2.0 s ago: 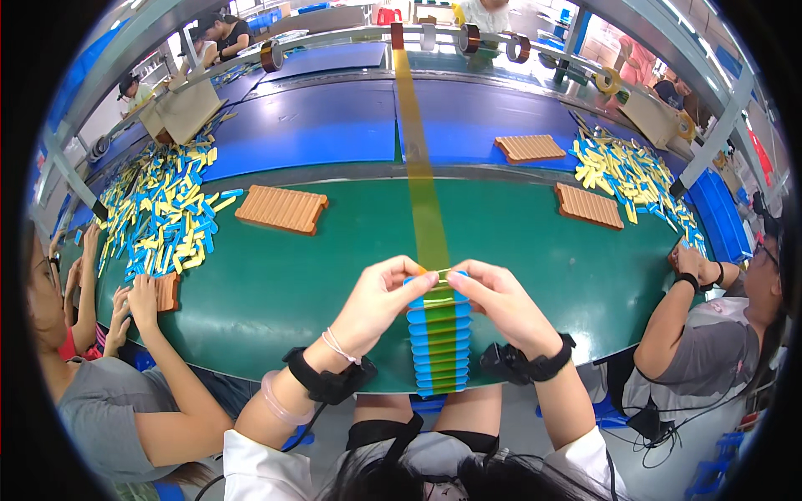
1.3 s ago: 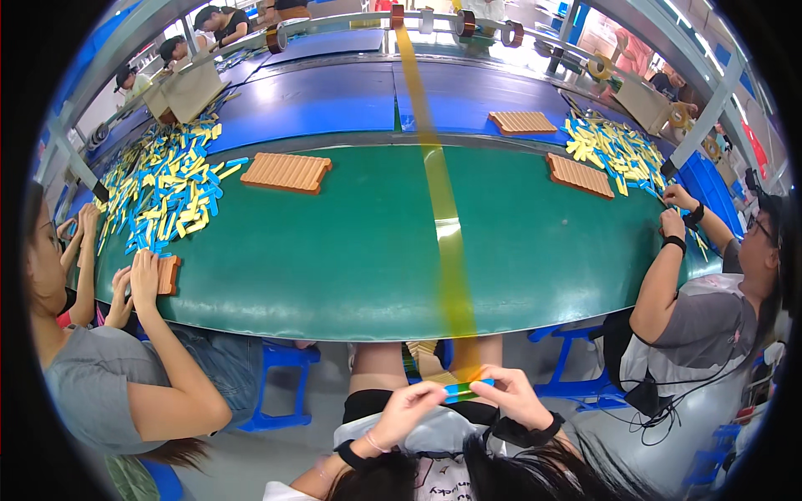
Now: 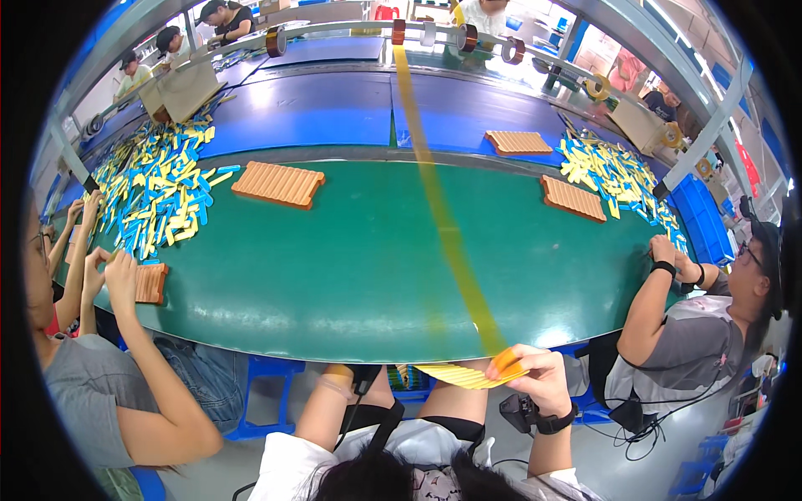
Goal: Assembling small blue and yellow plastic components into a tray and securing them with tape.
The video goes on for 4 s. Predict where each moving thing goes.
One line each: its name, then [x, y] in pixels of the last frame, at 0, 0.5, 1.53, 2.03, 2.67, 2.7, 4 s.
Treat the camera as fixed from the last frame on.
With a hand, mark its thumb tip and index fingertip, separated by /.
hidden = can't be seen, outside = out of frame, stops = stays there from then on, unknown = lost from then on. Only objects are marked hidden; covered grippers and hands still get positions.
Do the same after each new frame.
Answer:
yellow tape strip with blue and yellow plastic pieces: [474, 372] [461, 369] [438, 373] [418, 366] [417, 375] [415, 375] [388, 407]
orange grooved tray: hidden hidden [751, 283] [751, 283] [751, 283] [751, 283] [594, 265]
left hand: [375, 321]/[386, 324] [381, 351]/[387, 350] [438, 416]/[433, 409] [417, 414]/[413, 410] [403, 408]/[403, 400] [403, 408]/[402, 400] [386, 407]/[386, 401]
right hand: [502, 388]/[499, 378] [489, 375]/[486, 365] [455, 426]/[453, 416] [432, 424]/[431, 414] [425, 426]/[426, 412] [424, 426]/[425, 412] [516, 328]/[565, 282]

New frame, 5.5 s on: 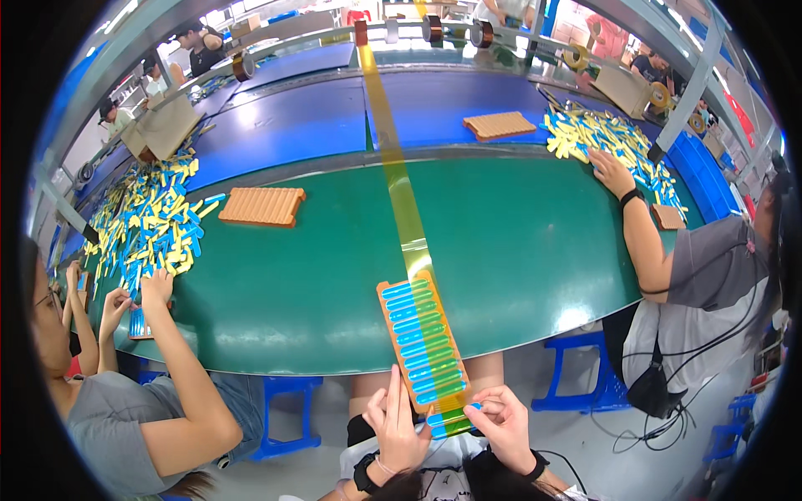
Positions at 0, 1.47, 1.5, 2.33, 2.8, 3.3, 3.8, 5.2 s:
yellow tape strip with blue and yellow plastic pieces: [452, 421] [456, 415] [456, 415] [452, 393] [449, 392] [447, 389] [443, 390] [431, 354]
orange grooved tray: [422, 341] [434, 325] [434, 326] [430, 324] [427, 326] stops
left hand: [433, 411]/[403, 378] [447, 401]/[448, 378] [447, 401]/[449, 379] [444, 393]/[447, 373] [443, 392]/[444, 371] unknown
right hand: [470, 411]/[478, 397] [470, 398]/[490, 386] [470, 399]/[490, 387] [488, 381]/[504, 365] [464, 369]/[479, 351] [466, 367]/[477, 344] [454, 362]/[469, 344] [438, 360]/[460, 337]

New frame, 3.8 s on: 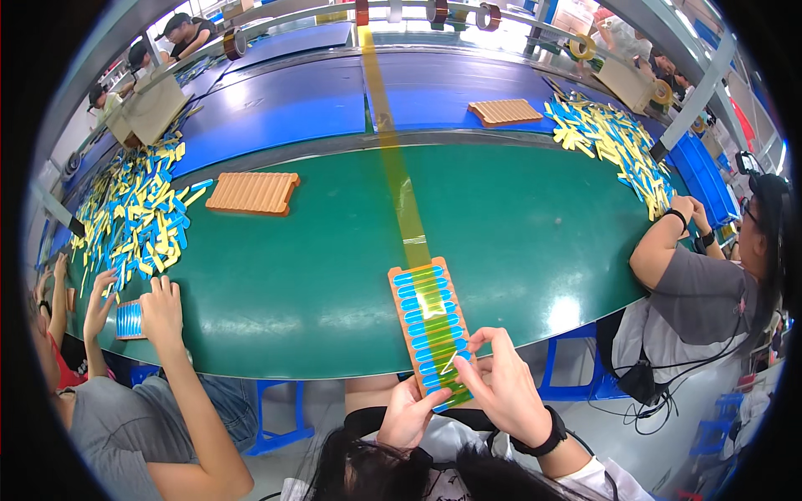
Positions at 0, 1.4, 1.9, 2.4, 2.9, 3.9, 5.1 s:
yellow tape strip with blue and yellow plastic pieces: [449, 391] [437, 350] [442, 350] [446, 350] [440, 349] [441, 344] [445, 344]
left hand: [448, 391]/[447, 369] [390, 169]/[385, 185] [407, 160]/[417, 169] [405, 225]/[356, 164] unknown
right hand: [462, 364]/[478, 344] [447, 362]/[468, 337] [442, 345]/[464, 322] [443, 316]/[460, 296] [448, 334]/[463, 309] [439, 324]/[455, 300] [436, 266]/[448, 250]

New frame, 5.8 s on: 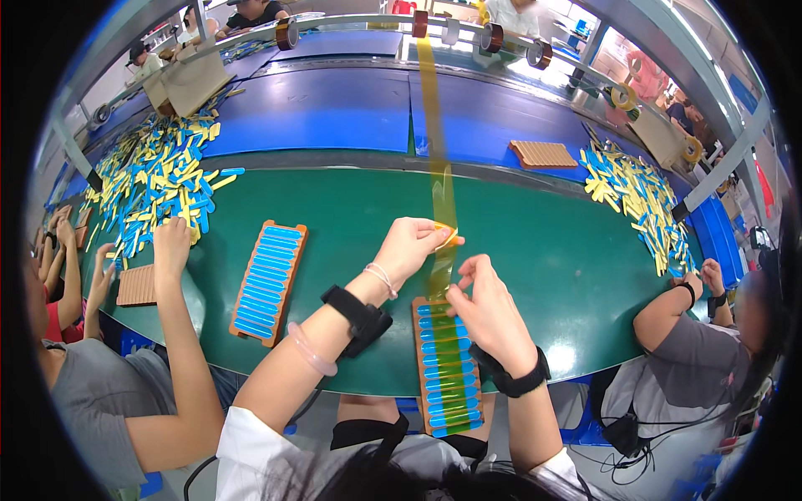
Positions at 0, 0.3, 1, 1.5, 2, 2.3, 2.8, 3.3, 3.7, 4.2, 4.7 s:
yellow tape strip with blue and yellow plastic pieces: [449, 368] [451, 369] [395, 344] [394, 349] [459, 345] [486, 347] [438, 430] [449, 428] [450, 426] [450, 425] [447, 390]
orange grooved tray: [447, 363] [447, 363] [441, 329] [585, 224] stops
orange grooved tray: [268, 283] [268, 283] [268, 283] [268, 284] [357, 292] [399, 295] [417, 330] [444, 351] stops
left hand: [450, 229]/[455, 233] [451, 230]/[438, 231] [338, 289]/[340, 263] [281, 335]/[216, 299] [383, 344]/[311, 306] [406, 360]/[355, 315] [411, 398]/[389, 357] [428, 429]/[417, 386] [426, 423]/[418, 380] [423, 421]/[455, 411] [424, 424]/[464, 416]
right hand: [455, 286]/[466, 273] [481, 276]/[494, 265] [438, 348]/[449, 285] [447, 293]/[463, 270] [487, 302]/[468, 307] [507, 318]/[495, 317] [447, 428]/[445, 420] [467, 419]/[486, 407] [467, 416]/[488, 409] [470, 414]/[491, 408] [467, 395]/[484, 374]

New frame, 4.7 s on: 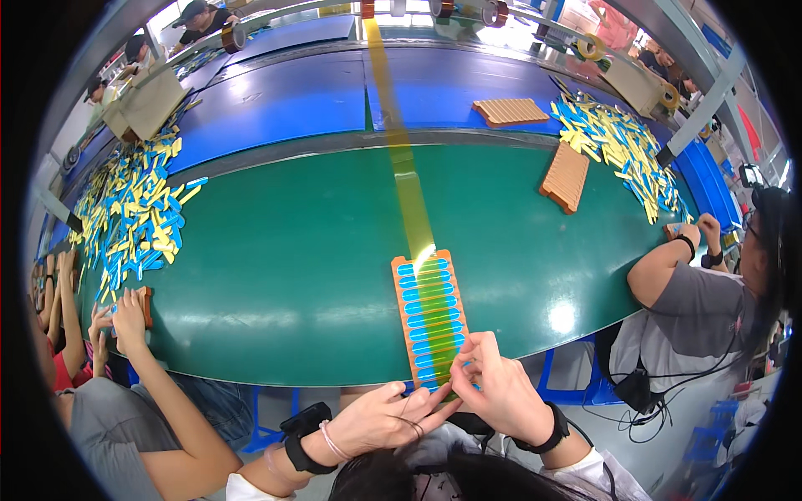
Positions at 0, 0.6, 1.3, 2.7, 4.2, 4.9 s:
yellow tape strip with blue and yellow plastic pieces: [439, 369] [432, 330] [440, 314] [432, 313] [408, 358] [408, 361]
orange grooved tray: [431, 323] [431, 323] [430, 313] [269, 174] stops
left hand: [417, 409]/[458, 396] [410, 168]/[413, 177] [413, 120]/[437, 132] [410, 254]/[412, 251] [411, 362]/[405, 360] [405, 361]/[397, 361]
right hand: [457, 374]/[471, 350] [443, 370]/[456, 346] [466, 246]/[453, 240] [434, 245]/[421, 248] [427, 371]/[424, 355] [561, 317]/[569, 311]

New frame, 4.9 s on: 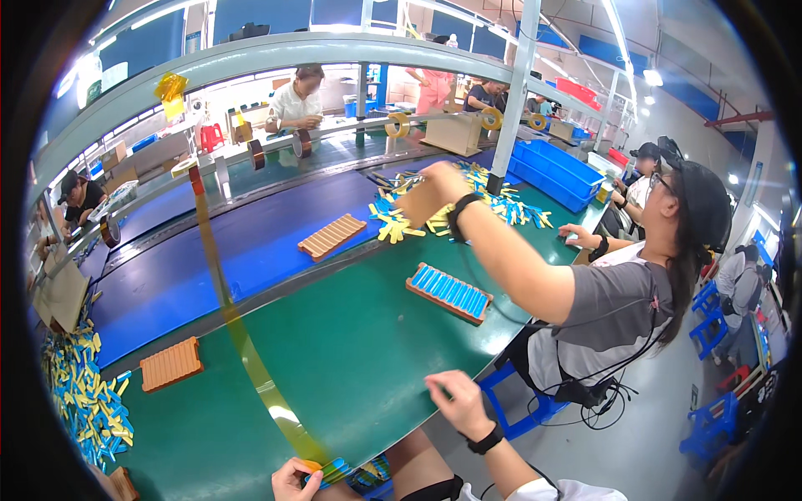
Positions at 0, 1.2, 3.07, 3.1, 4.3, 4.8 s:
yellow tape strip with blue and yellow plastic pieces: [332, 472] [302, 497] [363, 473] [363, 472] [334, 449] [314, 427]
orange grooved tray: [449, 293] [313, 427] [306, 418] [307, 417] [315, 421] [315, 421]
left hand: [322, 472]/[316, 474] [292, 497]/[287, 498] [354, 480]/[311, 455] [354, 480]/[312, 454] [348, 482]/[361, 458] [239, 307]/[242, 319]
right hand: [434, 387]/[435, 379] [368, 470]/[386, 415] [370, 457]/[371, 444] [370, 456]/[372, 444] [345, 436]/[346, 422] [333, 445]/[333, 430]

